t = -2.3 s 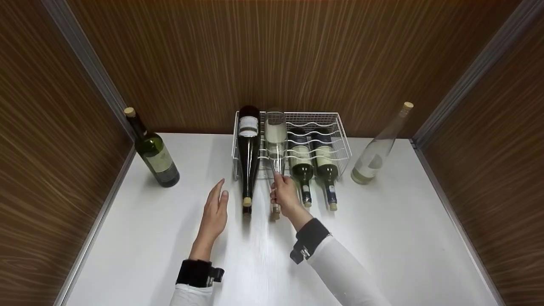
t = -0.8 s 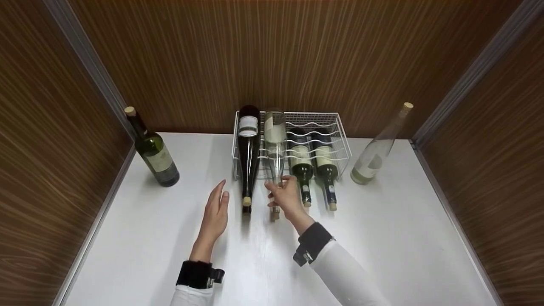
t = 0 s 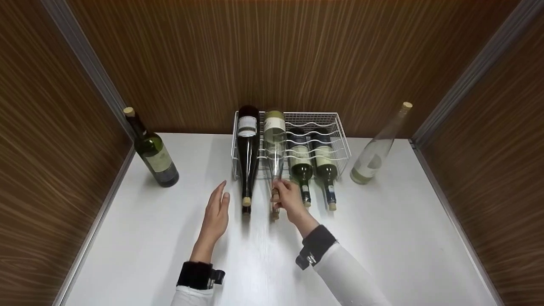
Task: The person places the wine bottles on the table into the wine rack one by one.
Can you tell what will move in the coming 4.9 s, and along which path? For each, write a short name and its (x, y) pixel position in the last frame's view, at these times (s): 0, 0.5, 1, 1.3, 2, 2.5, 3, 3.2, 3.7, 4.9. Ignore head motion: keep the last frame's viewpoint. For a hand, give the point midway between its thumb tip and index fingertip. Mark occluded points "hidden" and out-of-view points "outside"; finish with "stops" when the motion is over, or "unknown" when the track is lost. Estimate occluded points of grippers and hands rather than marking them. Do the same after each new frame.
right hand: (277, 180) (276, 178) (278, 180) (277, 181) (276, 182) (281, 181) (294, 182) (298, 183) (304, 184) (304, 184)

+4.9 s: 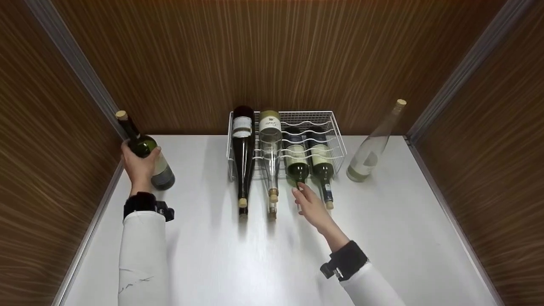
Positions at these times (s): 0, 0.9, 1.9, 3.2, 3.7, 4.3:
dark green wine bottle with cream label: (148, 154) (158, 162) (187, 158) (210, 165) (215, 163) (222, 164)
left hand: (147, 141) (161, 146) (196, 152) (240, 170) (249, 170) (257, 174)
right hand: (301, 183) (301, 184) (304, 179) (286, 175) (269, 179) (260, 189)

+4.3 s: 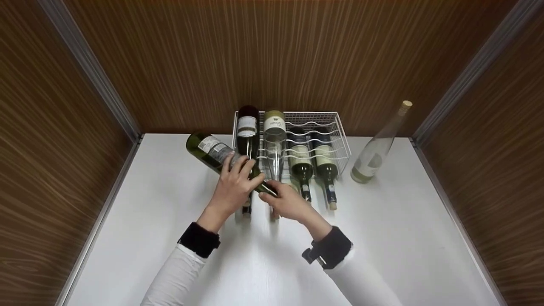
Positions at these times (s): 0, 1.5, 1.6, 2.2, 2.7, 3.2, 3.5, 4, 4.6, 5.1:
dark green wine bottle with cream label: (227, 162) (257, 150) (260, 149) (282, 145) (300, 145) (308, 148) (307, 150) (305, 148) (305, 144) (304, 141)
left hand: (261, 173) (266, 171) (268, 172) (274, 175) (280, 180) (286, 184) (289, 185) stops
right hand: (264, 188) (279, 188) (281, 187) (296, 183) (309, 180) (315, 180) (314, 180) (312, 177) (310, 171) (309, 166)

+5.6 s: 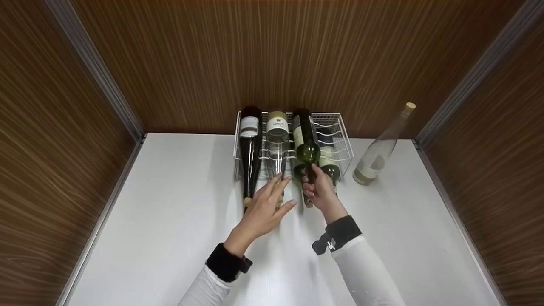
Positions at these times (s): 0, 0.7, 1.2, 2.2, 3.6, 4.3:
left hand: (297, 187) (295, 184) (297, 184) (302, 186) (317, 197) (326, 210)
right hand: (312, 167) (313, 169) (315, 167) (314, 172) (369, 170) (394, 150)

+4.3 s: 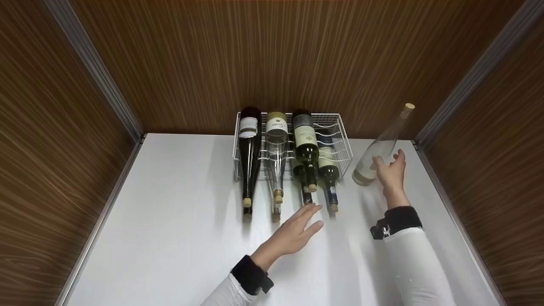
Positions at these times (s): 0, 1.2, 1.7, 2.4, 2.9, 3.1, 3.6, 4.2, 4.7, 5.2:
clear glass wine bottle with white and gold label: (380, 150) (378, 154) (381, 161) (380, 170) (370, 172) (365, 175) (360, 176) (366, 178) (366, 168) (357, 165)
left hand: (325, 210) (327, 212) (327, 213) (331, 209) (329, 202) (329, 201) (325, 194) (320, 186) (323, 185) (333, 198)
right hand: (394, 151) (390, 140) (389, 145) (384, 156) (368, 162) (363, 165) (357, 173) (352, 177) (349, 176) (340, 179)

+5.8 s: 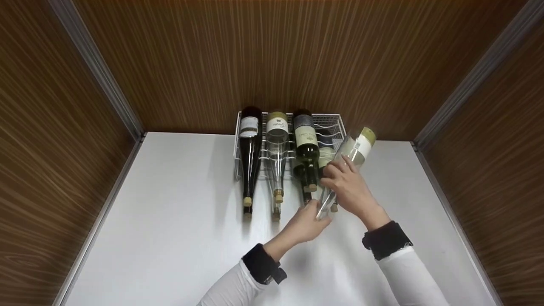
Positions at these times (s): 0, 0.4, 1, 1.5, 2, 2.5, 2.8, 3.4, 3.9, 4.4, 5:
clear glass wine bottle with white and gold label: (348, 162) (348, 162) (341, 164) (335, 161) (336, 159) (337, 154) (336, 149) stops
left hand: (332, 211) (336, 213) (341, 212) (343, 209) (348, 202) (355, 196) (355, 189) stops
right hand: (334, 183) (337, 182) (353, 173) (356, 179) (358, 184) (362, 185) (365, 183) unknown

